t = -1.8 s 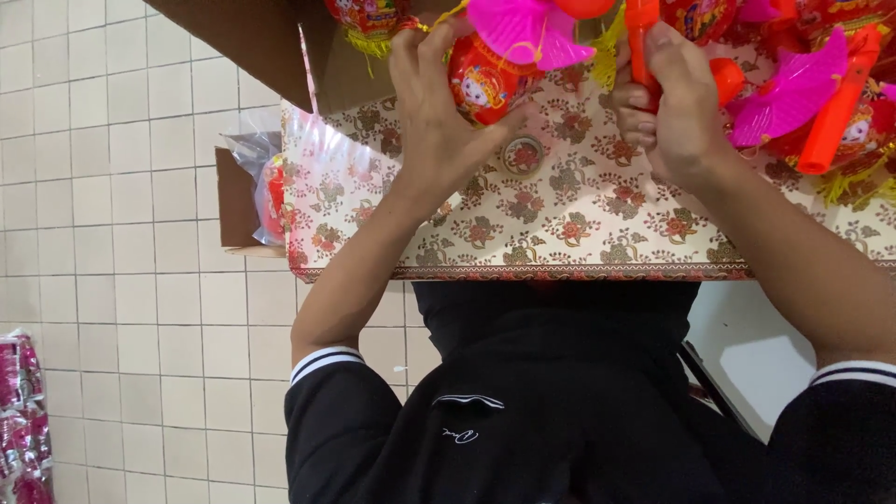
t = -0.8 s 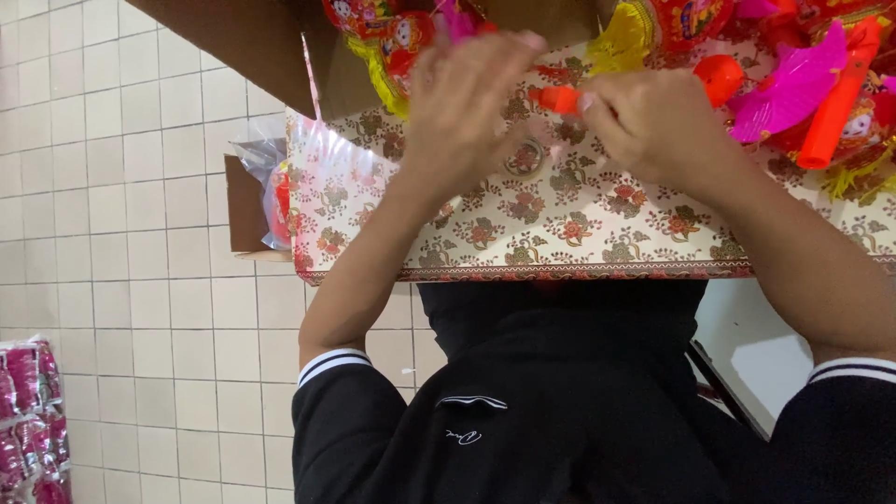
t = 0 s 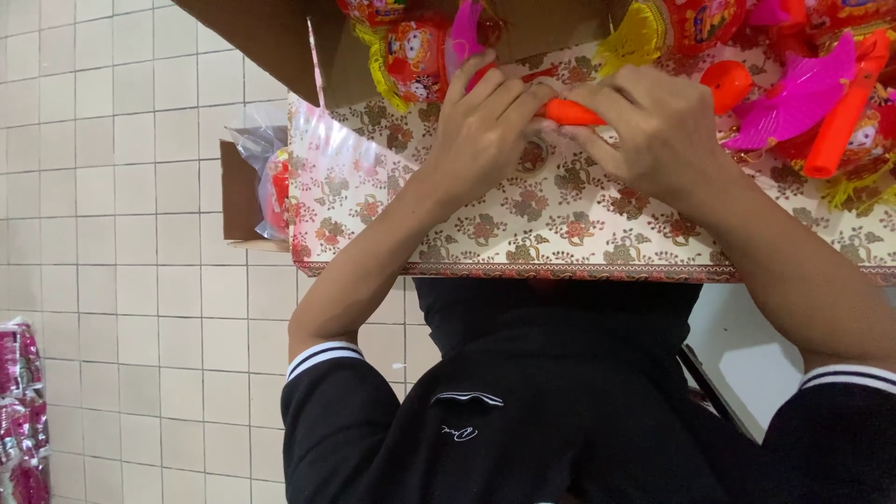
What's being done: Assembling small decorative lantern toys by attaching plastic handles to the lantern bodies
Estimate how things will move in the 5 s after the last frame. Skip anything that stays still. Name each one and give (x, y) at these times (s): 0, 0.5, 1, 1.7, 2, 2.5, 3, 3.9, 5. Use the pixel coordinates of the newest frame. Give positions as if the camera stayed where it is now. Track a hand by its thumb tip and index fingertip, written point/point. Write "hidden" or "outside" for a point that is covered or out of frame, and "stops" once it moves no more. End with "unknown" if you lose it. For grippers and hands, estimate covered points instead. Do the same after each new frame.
orange plastic tube handle: (599, 118) (605, 114) (604, 114) (606, 119) (607, 118) (604, 119) (605, 120) (593, 148) (589, 146)
left hand: (557, 113)/(551, 96) (563, 120)/(551, 100) (558, 115)/(550, 100) (558, 118)/(554, 100) (558, 114)/(549, 102) (561, 119)/(544, 101) (568, 138)/(552, 99) (536, 94)/(524, 73) (542, 103)/(528, 79)
right hand: (552, 126)/(572, 92) (557, 134)/(588, 95) (554, 131)/(576, 94) (567, 128)/(571, 93) (553, 128)/(566, 104) (551, 124)/(574, 99) (567, 127)/(569, 92) (543, 157)/(558, 132) (548, 147)/(558, 151)

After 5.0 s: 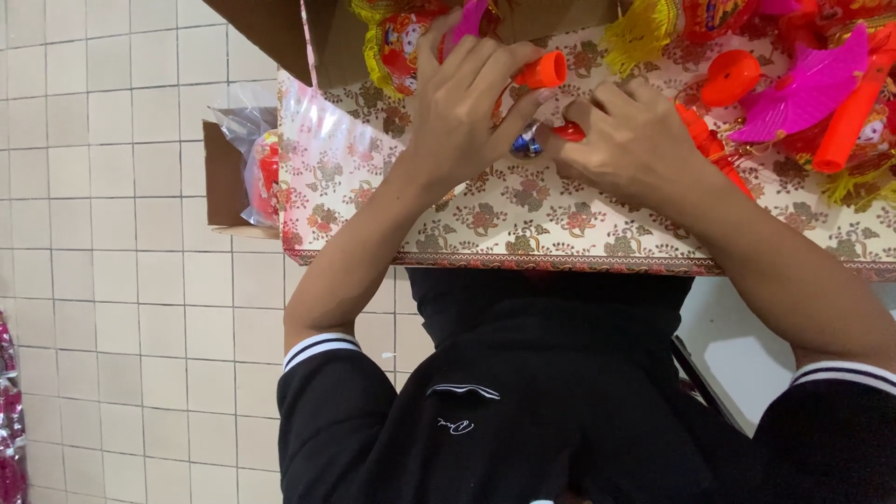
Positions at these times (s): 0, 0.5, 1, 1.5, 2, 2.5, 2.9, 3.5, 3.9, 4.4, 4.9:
orange plastic tube handle: (595, 133) (636, 74) (632, 87) (618, 103) (618, 114) (607, 83) (614, 85) (621, 49) (617, 51) (607, 68) (600, 91)
left hand: (553, 86)/(538, 59) (559, 93)/(544, 60) (569, 102)/(571, 77) (565, 114)/(567, 90) (575, 128)/(574, 96) (556, 93)/(553, 63) (560, 98)/(549, 59) (551, 84)/(539, 50) (551, 85)/(537, 46) (554, 96)/(538, 58) (562, 104)/(545, 70)
right hand: (552, 133)/(563, 137) (572, 98)/(576, 102) (569, 87)/(593, 76) (569, 113)/(592, 88) (570, 125)/(582, 82) (573, 99)/(604, 60) (618, 83)/(619, 56) (676, 38)/(661, 13) (667, 39)/(656, 21) (618, 63)/(621, 51) (593, 94)/(592, 66)

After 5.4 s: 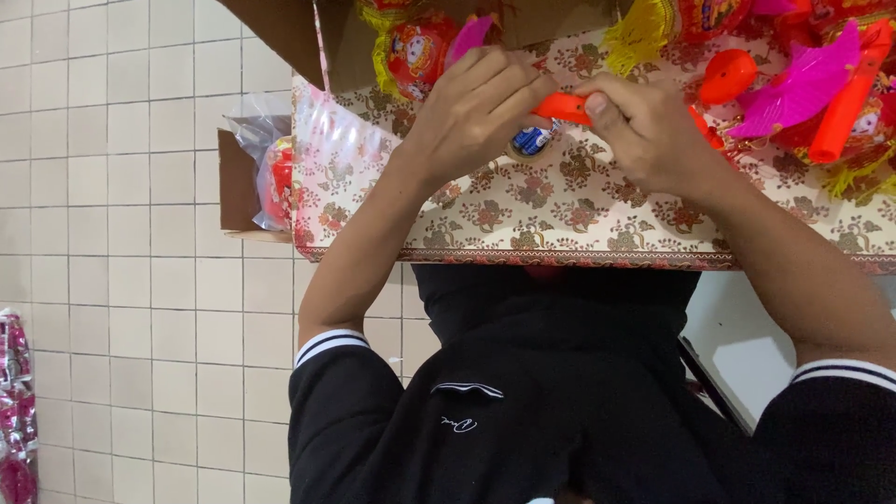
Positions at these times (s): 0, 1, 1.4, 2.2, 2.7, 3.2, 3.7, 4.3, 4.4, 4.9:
red toy lantern with pink roof and yellow tassel: (421, 56) (463, 42) (500, 48) (552, 51) (539, 51) (521, 46) (517, 64) (549, 84) (552, 88) (558, 80)
orange plastic tube handle: (595, 115) (601, 35) (620, 26) (613, 46) (623, 8) outside outside outside outside (688, 29)
left hand: (558, 105)/(552, 81) (498, 73)/(465, 6) (530, 101)/outside (555, 81)/outside (521, 75)/outside (515, 77)/(489, 8) (529, 108)/(479, 31) (544, 146)/(516, 45) (544, 151)/(522, 43) (557, 140)/(526, 36)
right hand: (588, 102)/(571, 106) (596, 75)/(625, 20) (602, 74)/(619, 35) (570, 104)/(613, 45) (584, 84)/(599, 99) (576, 107)/(589, 115) (566, 104)/(573, 119) (624, 66)/(635, 42) (618, 63)/(622, 46) (627, 59)/(658, 77)

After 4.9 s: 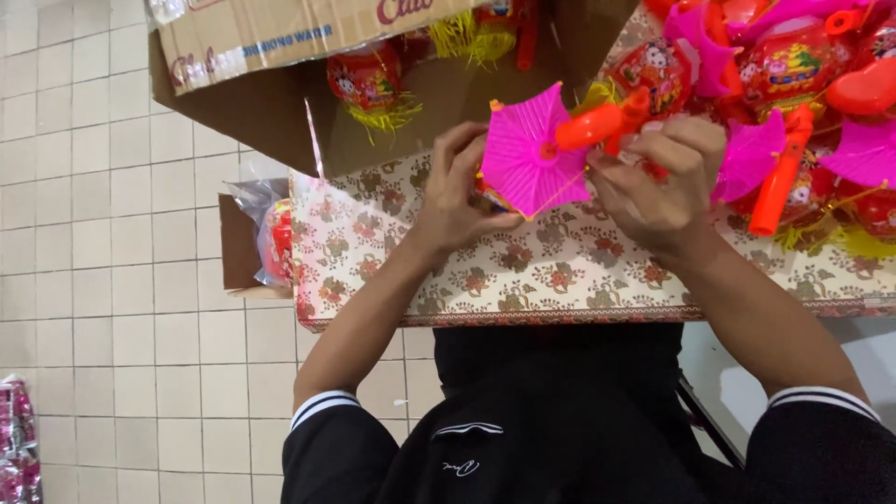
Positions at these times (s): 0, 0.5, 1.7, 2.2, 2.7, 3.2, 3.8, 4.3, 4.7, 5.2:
red toy lantern with pink roof and yellow tassel: (526, 165) (488, 139) (471, 193) (454, 190) (482, 213) (465, 205) (471, 206) (460, 199) (450, 191) (490, 176)
orange plastic tube handle: (633, 123) (568, 78) (509, 248) (474, 248) (472, 276) (465, 270) (476, 278) (474, 262) (462, 257) (546, 212)
left hand: (531, 214)/(493, 134) (523, 181)/(450, 110) (429, 184)/(451, 160) (397, 163)/(451, 157) (414, 166)/(477, 133) (415, 149)/(512, 103) (429, 231)/(491, 161) (413, 173)/(482, 105) (387, 156)/(451, 94) (451, 185)/(447, 184)
right hand: (583, 151)/(612, 165) (556, 196)/(569, 212) (551, 194)/(542, 154) (529, 205)/(546, 212) (555, 220)/(545, 201) (564, 195)/(569, 199) (546, 186)/(554, 178) (541, 185)/(555, 186) (541, 188)/(568, 199) (532, 232)/(546, 202)

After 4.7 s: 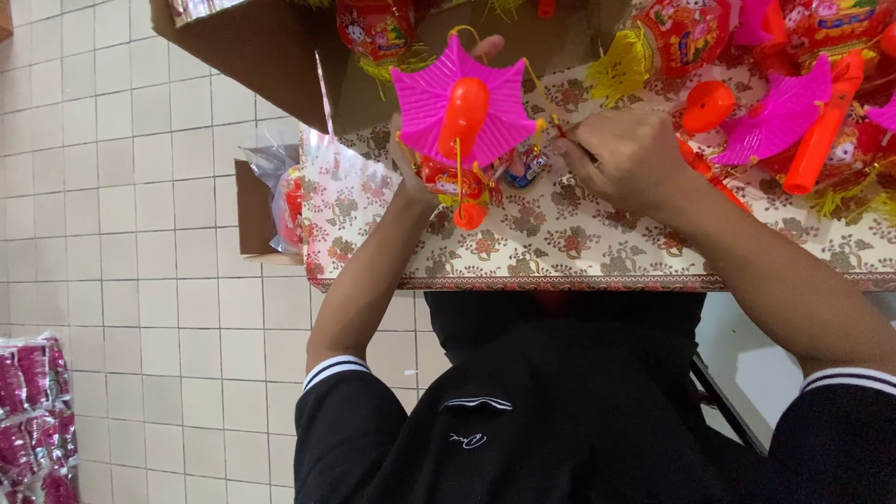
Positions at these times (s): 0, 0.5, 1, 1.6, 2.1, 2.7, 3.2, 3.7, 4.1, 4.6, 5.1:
red toy lantern with pink roof and yellow tassel: (459, 144) (502, 131) (507, 99) (513, 101) (557, 113) (607, 61) (611, 71) (598, 69) (623, 62) (600, 66) (605, 81)
orange plastic tube handle: (469, 214) (559, 171) (626, 96) (639, 83) (646, 84) (693, 45) (699, 48) (684, 42) (711, 40) (692, 48) (698, 68)
left hand: (393, 105)/(463, 38) (460, 139)/(456, 140) (499, 144)/(477, 81) (476, 122)/(475, 62) (548, 177)/(528, 98) (544, 132)/(538, 122) (561, 169)/(538, 141) (554, 159)/(555, 156) (558, 170)/(539, 178) (550, 156)/(553, 154) (558, 170)/(532, 157)
right hand: (556, 146)/(584, 160) (543, 192)/(561, 162) (621, 111)/(604, 108) (655, 84)/(607, 91) (597, 131)/(602, 86) (640, 78)/(633, 47) (660, 86)/(632, 59) (654, 87)/(626, 57) (682, 71)/(637, 56) (660, 80)/(630, 62) (650, 111)/(640, 59)

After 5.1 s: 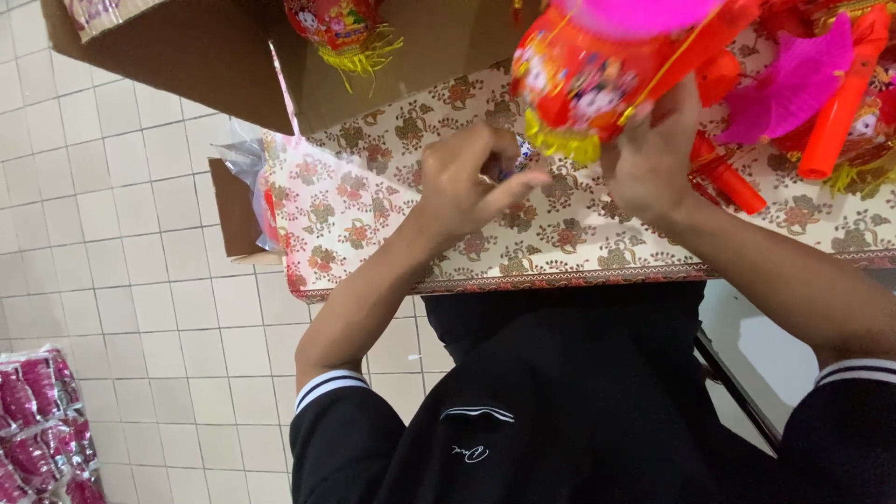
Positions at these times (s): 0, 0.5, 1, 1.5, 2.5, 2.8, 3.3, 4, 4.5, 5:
red toy lantern with pink roof and yellow tassel: (588, 70) (610, 50) (579, 99) (618, 54) (529, 130) (500, 118) (448, 81) (491, 98) (520, 110) (527, 120)
orange plastic tube handle: (694, 50) (709, 43) (686, 77) (713, 55) (631, 127) (622, 120) (633, 48) hidden hidden hidden
left hand: (541, 175)/(514, 159) (532, 154)/(524, 175) (550, 169)/(539, 178) (557, 172)/(555, 163) (541, 197)/(507, 106) (521, 170)/(441, 61) (457, 129)/(404, 37) (495, 153)/(451, 62) (514, 143)/(505, 103) (506, 146)/(511, 112)
right hand: (641, 105)/(628, 40) (663, 91)/(649, 39) (623, 130)/(625, 68) (667, 97)/(666, 43) (561, 172)/(565, 173) (587, 137)/(567, 129) (598, 63)/outside (655, 49)/(634, 5) (599, 151)/outside (581, 164)/(594, 48)

